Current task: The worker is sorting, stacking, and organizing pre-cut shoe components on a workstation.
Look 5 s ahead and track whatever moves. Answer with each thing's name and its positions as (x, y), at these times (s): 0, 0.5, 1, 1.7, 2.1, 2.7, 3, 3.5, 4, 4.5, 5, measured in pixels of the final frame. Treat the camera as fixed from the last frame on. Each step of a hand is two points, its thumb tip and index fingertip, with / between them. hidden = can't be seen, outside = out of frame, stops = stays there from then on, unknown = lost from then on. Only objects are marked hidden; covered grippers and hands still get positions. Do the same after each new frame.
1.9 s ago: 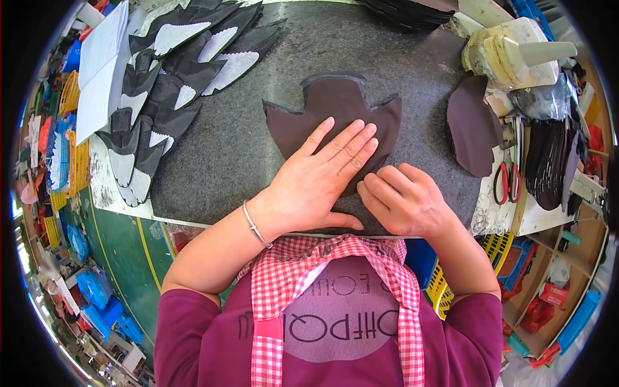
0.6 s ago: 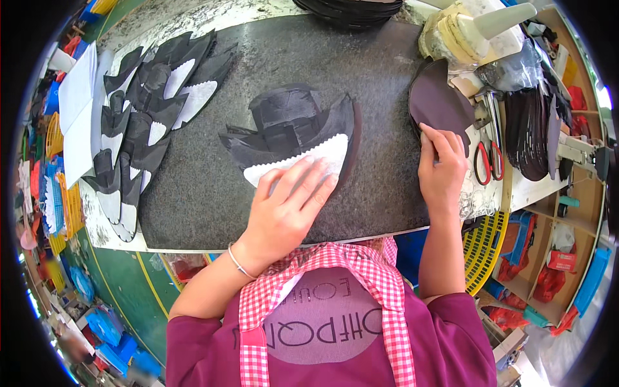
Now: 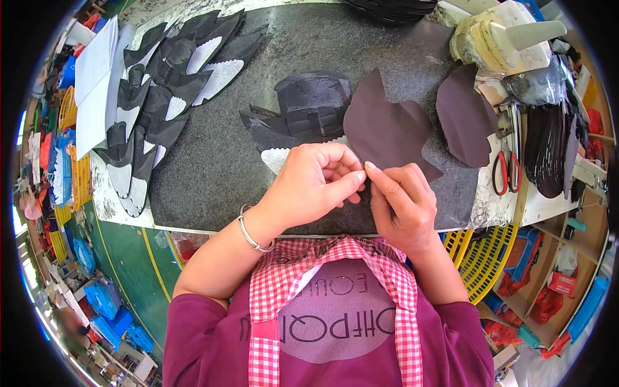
brown fabric lining piece: (387, 131) (385, 128) (376, 149) (358, 132) (377, 154) (292, 148) (306, 139) (333, 142) (328, 176) (322, 156) (336, 153)
clear plastic backing film: hidden hidden (339, 170) (329, 137) (271, 182) hidden hidden hidden hidden hidden hidden
left hand: (363, 174)/(360, 175) (357, 182)/(354, 185) (330, 166)/(330, 157) (320, 117)/(330, 113) (216, 175)/(237, 174) (210, 116)/(304, 112) (199, 100)/(308, 83) (250, 153)/(258, 129) (264, 168)/(254, 165) (262, 134)/(257, 139) (313, 194)/(327, 173)
right hand: (379, 184)/(371, 165) (373, 174)/(371, 169) (371, 154)/(370, 149) (382, 142)/(374, 138) (444, 105)/(438, 113) (309, 213)/(309, 192) (402, 157)/(359, 154) (391, 163)/(402, 149) (380, 137)/(383, 138) (367, 115)/(378, 124) (382, 112)/(402, 113)

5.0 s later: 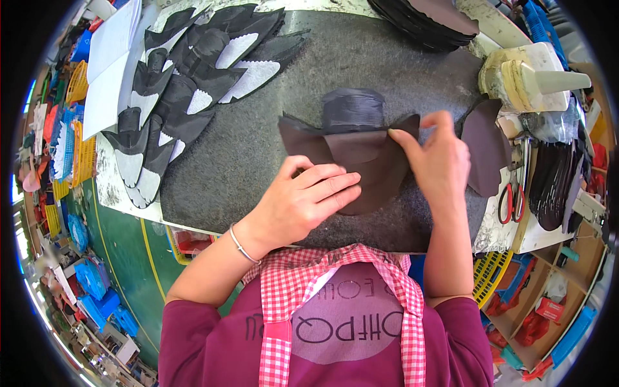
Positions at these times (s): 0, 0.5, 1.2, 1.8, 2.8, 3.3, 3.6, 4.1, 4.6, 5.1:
brown fabric lining piece: (360, 169) (350, 152) (350, 152) hidden hidden hidden hidden hidden hidden hidden
black shoe upper with white toe patch: hidden hidden (214, 102) (368, 153) (351, 146) (351, 146) (351, 146) (351, 146) (351, 146) (360, 146)
brown fabric lining piece: (486, 147) (486, 147) (486, 147) (485, 143) (410, 156) (398, 174) (404, 154) (393, 158) (444, 191) (493, 166)
clear plastic backing film: hidden hidden hidden hidden hidden (382, 200) (375, 175) (365, 153) (236, 246) hidden
left hand: (335, 208)/(351, 190) (292, 137)/(271, 65) (224, 121)/(187, 102) (345, 206)/(372, 185) (379, 205)/(377, 210) (364, 204)/(359, 204) (388, 185)/(388, 143) (354, 136)/(366, 134) (225, 233)/(225, 207) (357, 229)/(388, 190)
right hand: (409, 136)/(427, 138) (377, 188)/(377, 154) (377, 190)/(379, 156) (461, 169)/(467, 157) (393, 205)/(394, 196) (395, 184)/(394, 180) (382, 178)/(383, 177) (428, 170)/(416, 164) (498, 160)/(492, 166) (516, 138)/(510, 140)

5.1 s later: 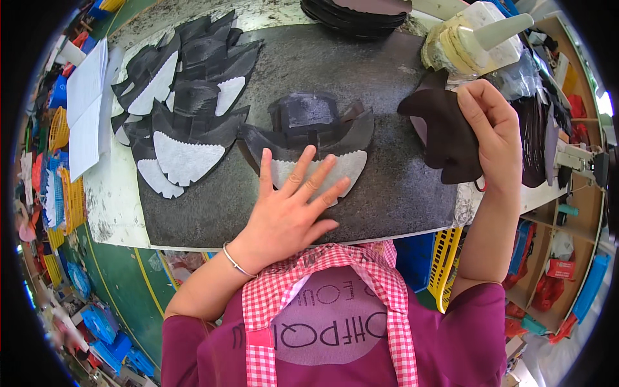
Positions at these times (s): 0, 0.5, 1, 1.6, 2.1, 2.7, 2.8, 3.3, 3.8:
black shoe upper with white toe patch: (309, 143) (306, 121) (306, 121) (306, 121) (306, 121) (306, 121) (306, 121) hidden hidden
brown fabric lining piece: (445, 131) (311, 155) (312, 141) (328, 207) (318, 174) (324, 173) (328, 172) (316, 153) (316, 153)
black shoe upper with white toe patch: (191, 140) (191, 140) (191, 140) (191, 140) (191, 140) (191, 140) (191, 140) (191, 140) (146, 104)
left hand: (327, 224)/(346, 180) (226, 105)/(328, 104) (247, 116)/(295, 102) (264, 204)/(243, 193) (261, 148)/(256, 152) (284, 176)/(288, 163) (297, 199)/(315, 182) (260, 173)/(255, 98) (120, 149)/(117, 129)
right hand: (459, 94)/(454, 98) (406, 190)/(384, 174) (388, 127)/(362, 120) (395, 179)/(402, 169) (363, 131)/(369, 142) (357, 130)/(374, 142) (364, 127)/(384, 134) (342, 186)/(335, 152) (421, 145)/(435, 124)

